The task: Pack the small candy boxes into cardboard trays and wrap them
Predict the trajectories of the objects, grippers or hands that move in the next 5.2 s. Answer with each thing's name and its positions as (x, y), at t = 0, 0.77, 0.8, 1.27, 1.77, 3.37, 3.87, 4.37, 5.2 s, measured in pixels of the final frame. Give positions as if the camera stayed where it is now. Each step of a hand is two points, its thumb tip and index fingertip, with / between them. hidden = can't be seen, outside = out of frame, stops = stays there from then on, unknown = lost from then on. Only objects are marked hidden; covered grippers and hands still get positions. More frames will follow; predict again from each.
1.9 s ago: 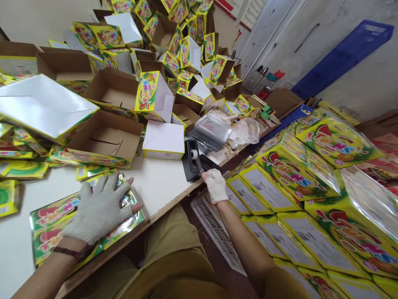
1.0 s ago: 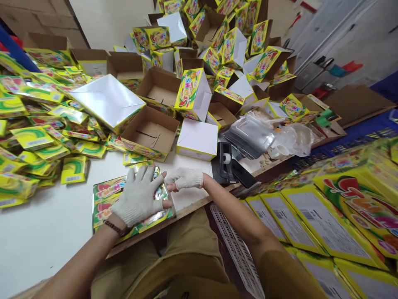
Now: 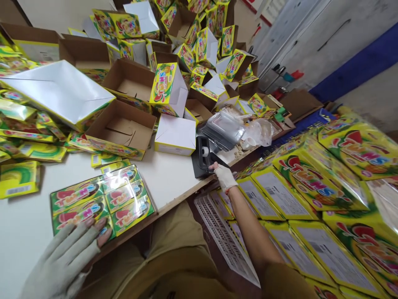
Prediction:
plastic-wrapped tray of candy boxes: (103, 208) (103, 208) (103, 208) (103, 208) (103, 208) (103, 208) (103, 208) (103, 208) (95, 230)
strip of clear tape: (208, 164) (203, 196) (198, 200) (106, 256) (110, 248) hidden hidden hidden hidden
strip of clear tape: hidden hidden hidden hidden hidden (211, 182) (176, 217) (46, 247) hidden
left hand: (82, 269)/(102, 238) (85, 260)/(101, 251) (85, 260)/(98, 253) (77, 263)/(94, 252) (98, 258)/(109, 243) (59, 226)/(54, 220) (47, 252)/(44, 250) (56, 253)/(41, 259) (61, 251)/(71, 248)
right hand: (213, 163)/(211, 168) (201, 192)/(204, 200) (195, 197)/(199, 205) (105, 263)/(111, 256) (109, 258)/(115, 253) (210, 183)/(215, 183) (171, 222)/(189, 219) (60, 235)/(55, 239) unknown

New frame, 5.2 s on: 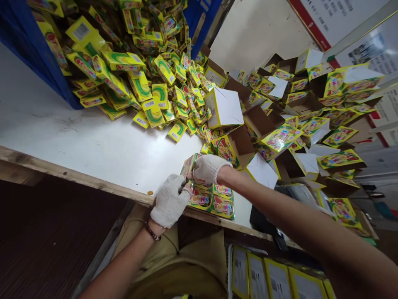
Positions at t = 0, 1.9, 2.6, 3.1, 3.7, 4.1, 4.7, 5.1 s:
plastic-wrapped tray of candy boxes: (210, 193) hidden hidden (179, 157) stops
strip of clear tape: hidden (291, 224) (289, 234) (255, 240) (198, 179) (202, 186) (222, 192) (212, 190)

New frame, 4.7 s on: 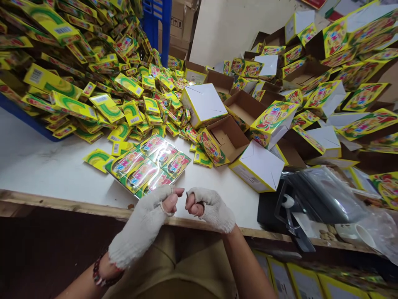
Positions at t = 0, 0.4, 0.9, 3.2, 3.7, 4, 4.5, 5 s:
open cardboard tray: (225, 140) (225, 140) (225, 140) (225, 140) (225, 140) (225, 140) (225, 135) (194, 178)
strip of clear tape: (185, 196) (179, 194) (171, 186) hidden hidden hidden hidden hidden
left hand: (179, 196)/(179, 205) (160, 187)/(159, 191) (163, 193)/(169, 184) unknown
right hand: (187, 208)/(189, 212) (181, 193)/(188, 202) (168, 183)/(177, 193) unknown

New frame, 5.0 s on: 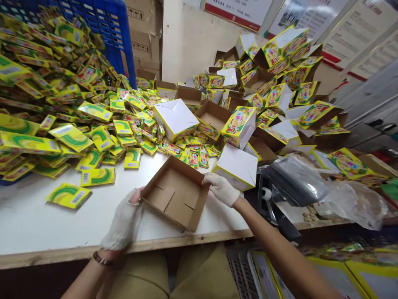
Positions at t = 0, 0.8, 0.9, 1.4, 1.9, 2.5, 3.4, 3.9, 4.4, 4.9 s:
open cardboard tray: (175, 193) (179, 212) (179, 212) (179, 212) (179, 212) (179, 212) (179, 212) (179, 212) (183, 205) (183, 210)
stack of small yellow candy boxes: (68, 196) (76, 195) (81, 196) (113, 185) (119, 187) (101, 193) (88, 193) (105, 192) (166, 227) (168, 228)
left hand: (141, 192)/(147, 188) (92, 196)/(73, 187) (96, 197)/(79, 184) (105, 186)/(105, 177) (109, 184)/(111, 177) (103, 190)/(105, 185) (89, 204)/(91, 194) (78, 199)/(73, 175) (149, 205)/(156, 195) (145, 164)/(133, 155)

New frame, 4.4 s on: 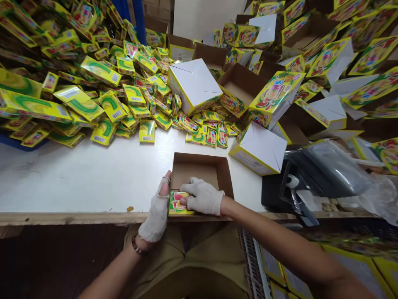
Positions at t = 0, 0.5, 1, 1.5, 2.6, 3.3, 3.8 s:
stack of small yellow candy boxes: (147, 132) (145, 129) (153, 136) (157, 133) (144, 139) (201, 167) (186, 183)
left hand: (167, 182)/(172, 172) (158, 139)/(146, 128) (150, 139)/(152, 134) (156, 137)/(154, 134) (134, 137)/(138, 137) (150, 154)/(157, 149) unknown
right hand: (178, 201)/(180, 199) (181, 183)/(182, 180) (191, 130)/(190, 121) (172, 129)/(178, 124) (153, 147)/(149, 138) (192, 165)/(187, 159) (174, 183)/(180, 175)

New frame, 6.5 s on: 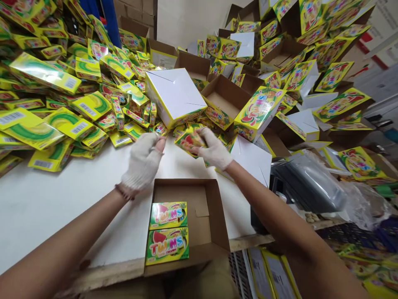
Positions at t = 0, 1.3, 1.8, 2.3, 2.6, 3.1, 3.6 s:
stack of small yellow candy boxes: hidden (182, 193) (176, 192) (169, 192) stops
bunch of small yellow candy boxes: hidden (206, 156) (206, 156) (206, 156) (205, 149) (187, 149) (172, 145)
left hand: (167, 145)/(167, 148) (188, 240)/(182, 217) (159, 231)/(165, 202) (137, 194)/(141, 176) (159, 148)/(159, 146) (163, 141)/(156, 135) (150, 148)/(155, 147)

